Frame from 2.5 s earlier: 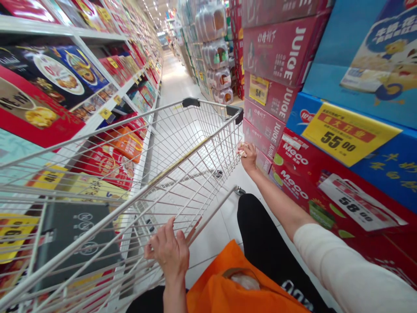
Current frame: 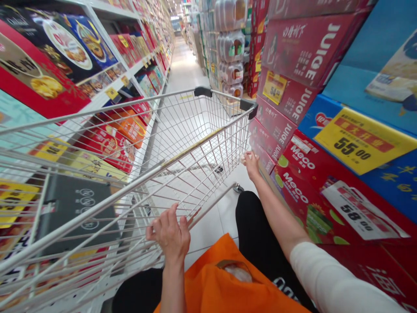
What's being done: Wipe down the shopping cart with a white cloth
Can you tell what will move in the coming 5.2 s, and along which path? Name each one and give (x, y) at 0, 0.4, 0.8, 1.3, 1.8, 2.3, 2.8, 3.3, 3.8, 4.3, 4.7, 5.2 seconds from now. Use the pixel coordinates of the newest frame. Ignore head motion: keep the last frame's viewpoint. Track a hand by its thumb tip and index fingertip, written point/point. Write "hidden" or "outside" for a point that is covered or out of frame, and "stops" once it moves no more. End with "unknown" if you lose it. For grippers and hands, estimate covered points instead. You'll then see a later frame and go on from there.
metal wire shopping cart: (173, 169) (173, 169) (173, 168) (172, 168) (171, 170) (170, 171) (165, 176) (163, 178) (159, 183) stops
white cloth: (245, 158) (246, 156) (242, 160) (238, 166) (232, 172) (225, 177) (226, 178) (220, 186) (219, 187) (217, 191) (218, 188) (215, 190)
left hand: (180, 216)/(176, 204) (181, 215)/(176, 203) (181, 215)/(175, 203) (181, 215)/(176, 202) (182, 215)/(177, 203) (183, 215)/(178, 203) (185, 216)/(180, 204) (187, 217)/(181, 203) (188, 221)/(178, 203) (163, 253)/(147, 254) (153, 255)/(135, 263) (156, 250)/(146, 253)
right hand: (246, 154)/(245, 154) (245, 154)/(245, 151) (242, 161)/(240, 153) (240, 167)/(235, 161) (235, 172)/(229, 167) (229, 178)/(224, 175) (228, 179)/(224, 175) (224, 186)/(219, 182) (222, 188)/(217, 183) (219, 194)/(214, 186) (220, 190)/(215, 184) (218, 193)/(212, 188)

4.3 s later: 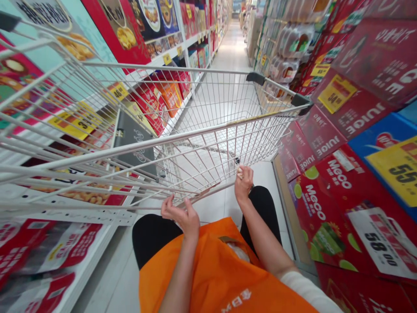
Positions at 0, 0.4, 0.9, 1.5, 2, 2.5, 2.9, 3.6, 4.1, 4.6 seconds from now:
metal wire shopping cart: (199, 143) (196, 143) (194, 144) (193, 142) (192, 142) (190, 143) (190, 141) (192, 138) (192, 140) (190, 141)
white cloth: (240, 172) (241, 170) (238, 171) (229, 175) (226, 176) (224, 177) (226, 175) (214, 188) (217, 189) (211, 191)
left hand: (186, 200)/(174, 195) (177, 198)/(163, 199) (180, 196)/(170, 195) (184, 195)/(174, 194) (188, 194)/(177, 192) (193, 195)/(181, 192) (198, 197)/(185, 192) (202, 198)/(189, 192) (197, 199)/(191, 193) (193, 207)/(188, 196)
right hand: (241, 175)/(238, 167) (242, 172)/(240, 165) (239, 174)/(236, 167) (231, 178)/(227, 172) (227, 179)/(223, 173) (225, 180)/(222, 174) (227, 180)/(223, 173) (215, 192)/(210, 184) (216, 188)/(215, 184) (207, 190)/(207, 188)

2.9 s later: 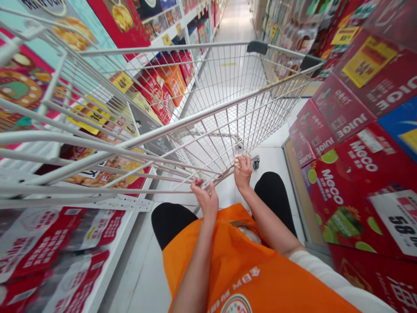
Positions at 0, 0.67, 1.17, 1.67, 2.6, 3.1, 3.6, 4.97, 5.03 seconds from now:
metal wire shopping cart: (199, 128) (201, 124) (201, 126) (199, 127) hidden hidden hidden (120, 130) (119, 128)
white cloth: (237, 162) (225, 175) (228, 176) (222, 177) (190, 196) (176, 203) (162, 202) outside outside
left hand: (210, 183)/(198, 179) (214, 185)/(202, 179) (210, 185)/(204, 179) (206, 192)/(201, 182) unknown
right hand: (237, 166)/(233, 160) (226, 178)/(221, 170) (227, 175)/(226, 171) (218, 177)/(219, 175) (190, 201)/(182, 194) (170, 207)/(160, 206) (167, 208)/(145, 212) outside outside

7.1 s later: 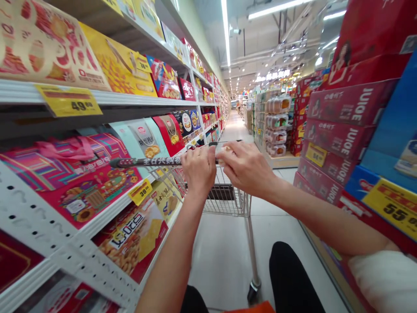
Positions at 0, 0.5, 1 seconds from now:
metal wire shopping cart: (220, 178) (219, 170) (224, 170)
white cloth: (222, 156) (259, 135) (205, 143)
left hand: (213, 150)/(211, 157) (171, 149)/(169, 161) (183, 149)/(179, 161)
right hand: (227, 161)/(222, 160) (257, 139)/(256, 141) (206, 150)/(206, 149)

